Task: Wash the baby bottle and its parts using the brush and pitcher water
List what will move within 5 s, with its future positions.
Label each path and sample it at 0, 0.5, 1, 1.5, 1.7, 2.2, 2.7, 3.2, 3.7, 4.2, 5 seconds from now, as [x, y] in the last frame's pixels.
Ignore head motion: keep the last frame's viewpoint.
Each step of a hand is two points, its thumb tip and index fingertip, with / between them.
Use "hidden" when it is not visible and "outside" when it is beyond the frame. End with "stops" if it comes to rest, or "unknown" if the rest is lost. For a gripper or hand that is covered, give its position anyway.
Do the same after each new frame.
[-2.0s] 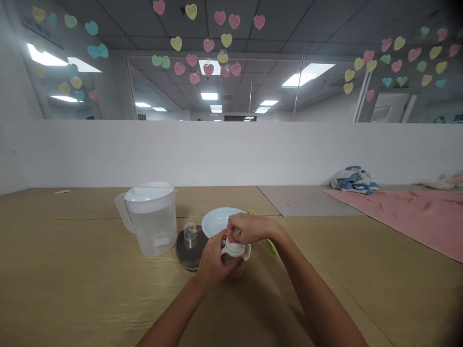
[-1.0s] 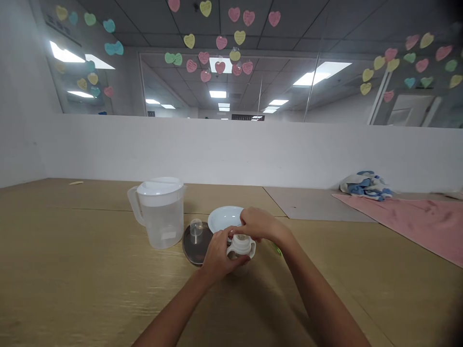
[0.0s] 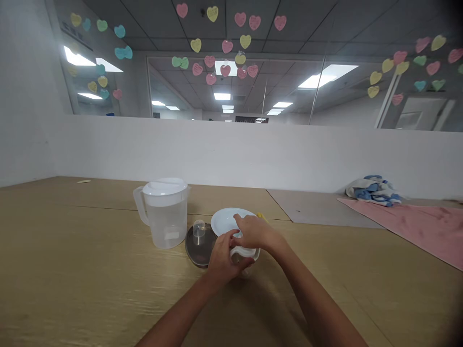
clear bottle cap: [199, 231] [200, 227] [201, 222] [230, 218] [243, 222] [241, 239] [241, 239] [241, 237] stops
left hand: [252, 261]/[238, 231] [211, 228]/[210, 215] [204, 225]/[203, 223] [233, 244]/[221, 222] [244, 255]/[231, 221] [247, 255]/[238, 227] [251, 264]/[242, 238] [249, 259]/[240, 245] [251, 259]/[240, 244] [252, 263]/[239, 247] [249, 256]/[238, 248]
right hand: [234, 241]/[237, 226] [231, 243]/[237, 226] [225, 235]/[235, 223] [239, 227]/[224, 209] [244, 237]/[234, 212] [245, 257]/[237, 237] [246, 261]/[237, 236] [248, 261]/[236, 236] [248, 258]/[236, 237] [250, 253]/[238, 234] [247, 251]/[235, 234]

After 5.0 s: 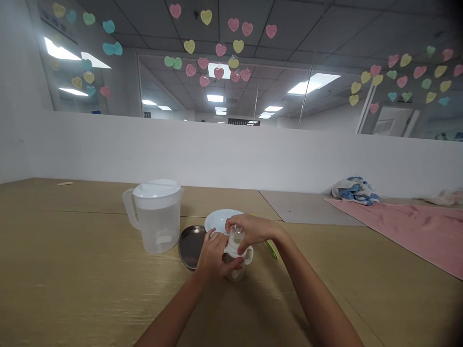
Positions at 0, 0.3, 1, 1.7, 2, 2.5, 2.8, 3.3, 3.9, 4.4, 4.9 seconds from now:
clear bottle cap: [237, 235] [241, 225] hidden hidden hidden hidden hidden hidden hidden hidden hidden
white bottle collar with nipple: [235, 247] [237, 247] [237, 245] [237, 245] [237, 244] [237, 242] [238, 220] [238, 207] [238, 220] stops
left hand: [243, 258]/[232, 249] [243, 260]/[233, 248] [242, 260]/[235, 244] [244, 260]/[236, 247] [244, 261]/[237, 242] [245, 260]/[234, 248] [244, 264]/[235, 240] [227, 241]/[226, 232] [227, 240]/[231, 237] [228, 242]/[231, 235] [227, 242]/[232, 232]
right hand: [241, 253]/[230, 235] [239, 242]/[235, 222] [234, 235]/[233, 229] [235, 253]/[233, 241] [240, 255]/[230, 241] [242, 233]/[235, 236] [245, 211]/[235, 210] [242, 202]/[237, 200] [241, 212]/[239, 212] [249, 209]/[246, 209] [245, 211]/[242, 211]

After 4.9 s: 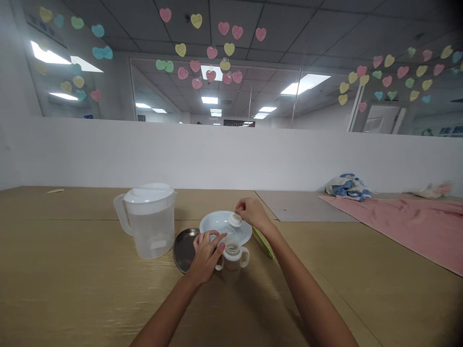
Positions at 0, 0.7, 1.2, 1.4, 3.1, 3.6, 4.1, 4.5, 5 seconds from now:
translucent plastic pitcher: [151, 222] [151, 222] [151, 222] [151, 222] [151, 222] [157, 216] [161, 212] [183, 213] [180, 213]
white bottle collar with nipple: [235, 220] [212, 233] [213, 233] [214, 233] [226, 236] stops
left hand: [222, 243]/[227, 234] [218, 237]/[213, 224] [217, 238]/[212, 225] [217, 239]/[212, 225] [210, 234]/[208, 228] unknown
right hand: [239, 212]/[236, 212] [207, 231]/[214, 226] [215, 226]/[213, 230] [218, 225]/[216, 230] [231, 242]/[226, 241] [255, 218]/[251, 217] [270, 235]/[267, 236] stops

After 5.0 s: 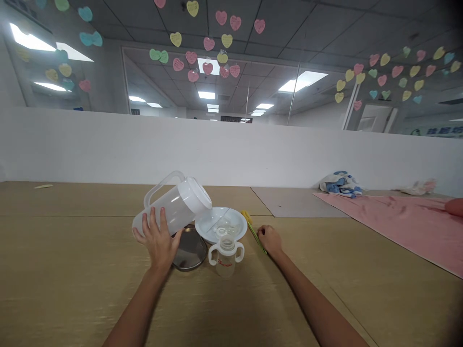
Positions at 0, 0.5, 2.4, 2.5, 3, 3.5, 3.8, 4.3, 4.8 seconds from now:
translucent plastic pitcher: [174, 208] [176, 210] [145, 216] stops
baby bottle with white handles: [226, 259] [226, 259] [226, 259] [226, 259] [233, 264] [194, 237] [189, 232] stops
yellow sponge brush with green handle: [254, 232] [254, 232] [254, 232] [254, 232] [259, 217] [235, 229] [233, 229] [226, 231] [263, 224]
left hand: [182, 224]/[161, 208] [182, 225]/[165, 208] [170, 222]/[135, 216] [178, 223]/[146, 213] [238, 264]/[233, 242] [211, 236]/[200, 219] [203, 233]/[200, 218] [207, 236]/[212, 223] [203, 229]/[198, 214]
right hand: [262, 231]/[259, 233] [261, 231]/[259, 234] [262, 229]/[259, 233] [259, 227]/[258, 235] [262, 222]/[260, 223] [249, 235]/[251, 241] [249, 234]/[251, 238] [242, 237]/[245, 240] [267, 229]/[268, 233]

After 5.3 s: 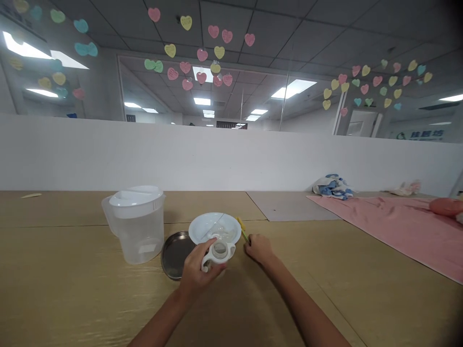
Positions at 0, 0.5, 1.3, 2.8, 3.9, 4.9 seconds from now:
yellow sponge brush with green handle: [245, 235] [244, 241] [243, 242] stops
left hand: [223, 264]/[216, 240] [225, 261]/[218, 243] [217, 262]/[216, 245] [218, 261]/[216, 253] stops

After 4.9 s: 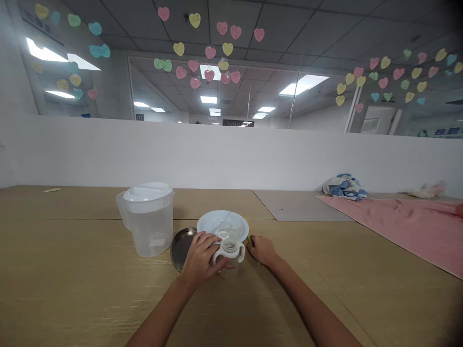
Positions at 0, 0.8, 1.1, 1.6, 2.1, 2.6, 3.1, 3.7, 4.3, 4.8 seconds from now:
left hand: [226, 257]/[224, 249] [226, 257]/[224, 249] [227, 257]/[225, 249] [226, 258]/[224, 249] [227, 258]/[224, 248] [227, 258]/[224, 248] [226, 260]/[223, 247] [209, 240]/[212, 239] stops
right hand: [250, 244]/[252, 247] [250, 244]/[252, 247] [250, 244]/[252, 247] [250, 244]/[252, 246] [250, 243]/[252, 246] [250, 243]/[252, 246] [256, 231]/[255, 234] [239, 224]/[236, 225] [235, 210]/[232, 212] [233, 207]/[230, 205]

